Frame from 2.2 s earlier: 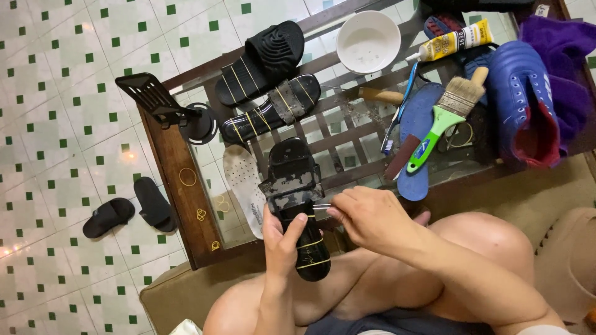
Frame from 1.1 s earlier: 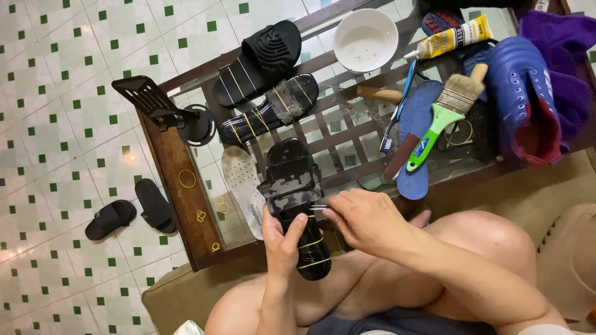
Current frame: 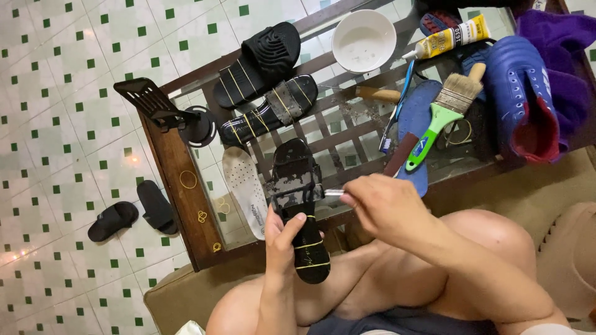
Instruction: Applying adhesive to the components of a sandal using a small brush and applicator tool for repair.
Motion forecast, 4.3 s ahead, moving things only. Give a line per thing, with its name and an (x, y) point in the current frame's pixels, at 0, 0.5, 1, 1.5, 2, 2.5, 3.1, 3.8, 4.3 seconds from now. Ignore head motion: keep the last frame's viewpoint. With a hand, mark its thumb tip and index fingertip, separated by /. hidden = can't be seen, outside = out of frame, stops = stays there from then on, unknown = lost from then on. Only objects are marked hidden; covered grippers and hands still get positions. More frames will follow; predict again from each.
black sandal with worn gray strap and rubber bands: (300, 208) (299, 208) (298, 207) (297, 208) (297, 208) (299, 208) (298, 205) (303, 193) (294, 199)
metal tweezers: (336, 193) (322, 210) (325, 200) (345, 169) (323, 207) (325, 203) (319, 199) (377, 114) (325, 194)
black shoelace: (314, 190) (310, 193) (310, 194) (316, 179) (315, 179) (316, 182) (311, 184) (342, 152) (325, 178)
left hand: (300, 218)/(294, 196) (302, 218)/(290, 196) (301, 219)/(291, 196) (298, 220)/(290, 198) (298, 219)/(290, 196) (301, 219)/(291, 199) (301, 220)/(290, 195) (311, 205)/(296, 187) (303, 205)/(287, 193)
right hand: (348, 197)/(350, 194) (330, 215)/(336, 213) (341, 202)/(337, 201) (357, 177)/(357, 171) (334, 213)/(334, 207) (340, 206)/(337, 204) (328, 194)/(328, 196) (383, 116)/(389, 121) (336, 196)/(332, 194)

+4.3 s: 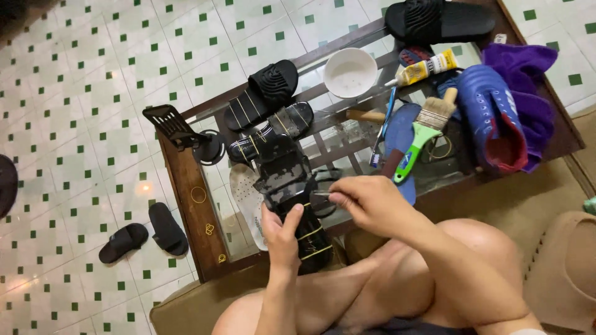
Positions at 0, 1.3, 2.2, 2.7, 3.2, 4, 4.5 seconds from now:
black sandal with worn gray strap and rubber bands: (294, 200) (304, 203) (310, 205) (310, 205) (298, 203) (287, 200) (290, 200)
metal tweezers: (324, 194) (325, 205) (396, 129) (429, 100) (419, 140) (310, 211) (312, 206)
black shoelace: (324, 179) (327, 190) (358, 161) (375, 146) (370, 152) (373, 176) (373, 176)
left hand: (303, 206)/(288, 194) (310, 210)/(298, 194) (319, 214)/(305, 201) (313, 217)/(307, 199) (300, 215)/(293, 194) (295, 207)/(279, 192) (286, 211)/(282, 189)
right hand: (335, 195)/(331, 194) (332, 205)/(340, 210) (400, 126)/(392, 133) (434, 109)/(427, 105) (431, 144)/(431, 141) (310, 223)/(317, 217) (354, 153)/(355, 160)

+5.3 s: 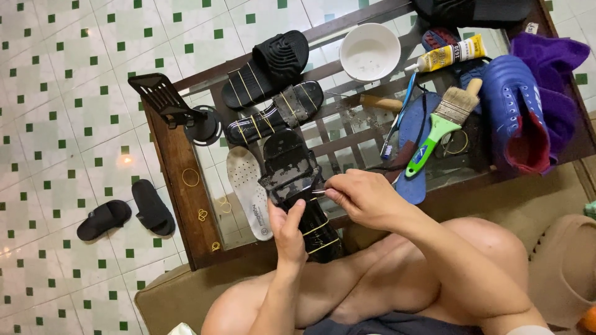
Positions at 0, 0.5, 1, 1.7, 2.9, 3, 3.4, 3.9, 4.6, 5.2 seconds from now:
metal tweezers: (320, 192) (323, 192) (322, 193) (328, 186) (383, 172) (383, 172) (381, 172) (381, 172) (386, 172) (329, 201)
left hand: (307, 201)/(290, 180) (304, 205)/(288, 180) (308, 205)/(291, 181) (306, 205)/(297, 186) (304, 202)/(286, 184) (304, 203)/(287, 185) (296, 200)/(276, 182) (302, 204)/(280, 180) (317, 210)/(284, 186) (312, 214)/(297, 197)
right hand: (329, 191)/(340, 200) (333, 192)/(342, 198) (328, 195)/(337, 199) (336, 185)/(344, 194) (344, 195)/(340, 207) (342, 197)/(338, 207) (342, 200)/(340, 207) (341, 199)/(337, 208) (342, 197)/(343, 206) (331, 206)/(334, 202)

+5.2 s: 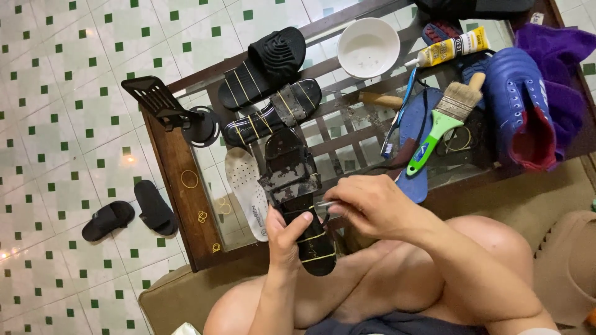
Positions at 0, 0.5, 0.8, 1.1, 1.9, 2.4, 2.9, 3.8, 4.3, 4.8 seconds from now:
black sandal with worn gray strap and rubber bands: (295, 198) (297, 201) (300, 200) (301, 202) (301, 200) (300, 201) (298, 200) (308, 203) (297, 202) (289, 197)
metal tweezers: (327, 204) (331, 209) (336, 231) (331, 240) (330, 238) (334, 242) (347, 233) (338, 244) (331, 200) (321, 213)
left hand: (310, 216)/(295, 199) (313, 224)/(292, 194) (315, 222)/(294, 193) (318, 223)/(290, 193) (316, 221)/(291, 191) (317, 221)/(291, 197) (312, 215)/(287, 198) (315, 219)/(302, 198) (299, 213)/(290, 191) (297, 215)/(279, 195)
right hand: (329, 208)/(332, 204) (323, 211)/(321, 211) (332, 214)/(322, 207) (329, 219)/(320, 210) (323, 216)/(325, 209) (324, 221)/(326, 212) (332, 216)/(327, 208) (330, 217)/(328, 210) (343, 203)/(340, 202) (333, 213)/(328, 215)

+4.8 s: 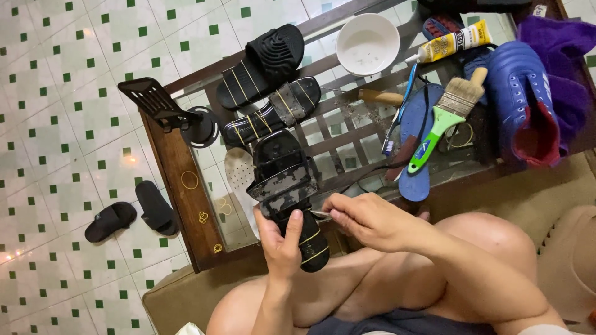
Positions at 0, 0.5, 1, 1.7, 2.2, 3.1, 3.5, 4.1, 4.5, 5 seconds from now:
black sandal with worn gray strap and rubber bands: (289, 198) (293, 198) (300, 203) stops
metal tweezers: (321, 214) (319, 209) (321, 203) (324, 204) (321, 207) (326, 203) (323, 204) (331, 187) (330, 200) (325, 205)
left hand: (297, 216)/(278, 195) (302, 217)/(276, 198) (305, 215)/(292, 193) (302, 214)/(288, 198) (304, 214)/(290, 197) stops
right hand: (333, 213)/(328, 216) (330, 212)/(327, 212) (339, 202)/(334, 200) (335, 208)/(335, 202) (342, 214)/(336, 206) (340, 207)/(343, 203) (334, 208)/(336, 202) (349, 185)/(342, 182) (344, 206)/(346, 200) (338, 205)/(343, 204)

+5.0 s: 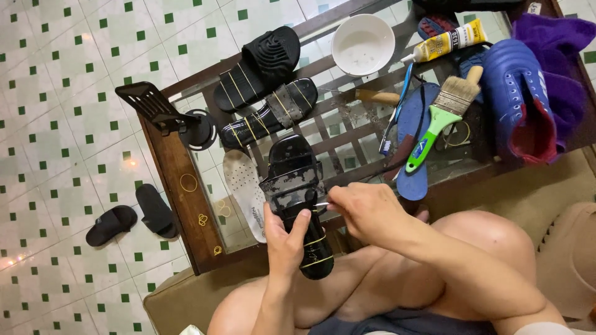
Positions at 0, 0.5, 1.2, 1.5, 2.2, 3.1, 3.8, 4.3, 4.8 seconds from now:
black sandal with worn gray strap and rubber bands: (298, 204) (300, 206) (283, 198) (286, 198) (288, 200) (295, 204) (296, 205) (297, 205) (308, 207)
metal tweezers: (322, 205) (338, 173) (331, 204) (319, 205) (317, 205) (350, 191) (329, 201) (328, 197) (369, 140)
black shoelace: (380, 170) (358, 169) (362, 169) (362, 172) (357, 172) (341, 185) (354, 176) (331, 184) (352, 160)
left hand: (305, 214)/(292, 196) (305, 216)/(292, 196) (295, 214)/(274, 195) (298, 214)/(277, 194) (300, 214)/(281, 195) (303, 215)/(290, 197) (301, 215)/(288, 194) (302, 215)/(289, 196) (313, 218)/(302, 196)
right hand: (335, 205)/(340, 204) (350, 177)/(349, 174) (345, 208)/(344, 204) (333, 208)/(328, 200) (330, 207)/(332, 203) (356, 202)/(358, 197) (334, 208)/(335, 202) (341, 200)/(338, 199) (383, 145)/(371, 140)

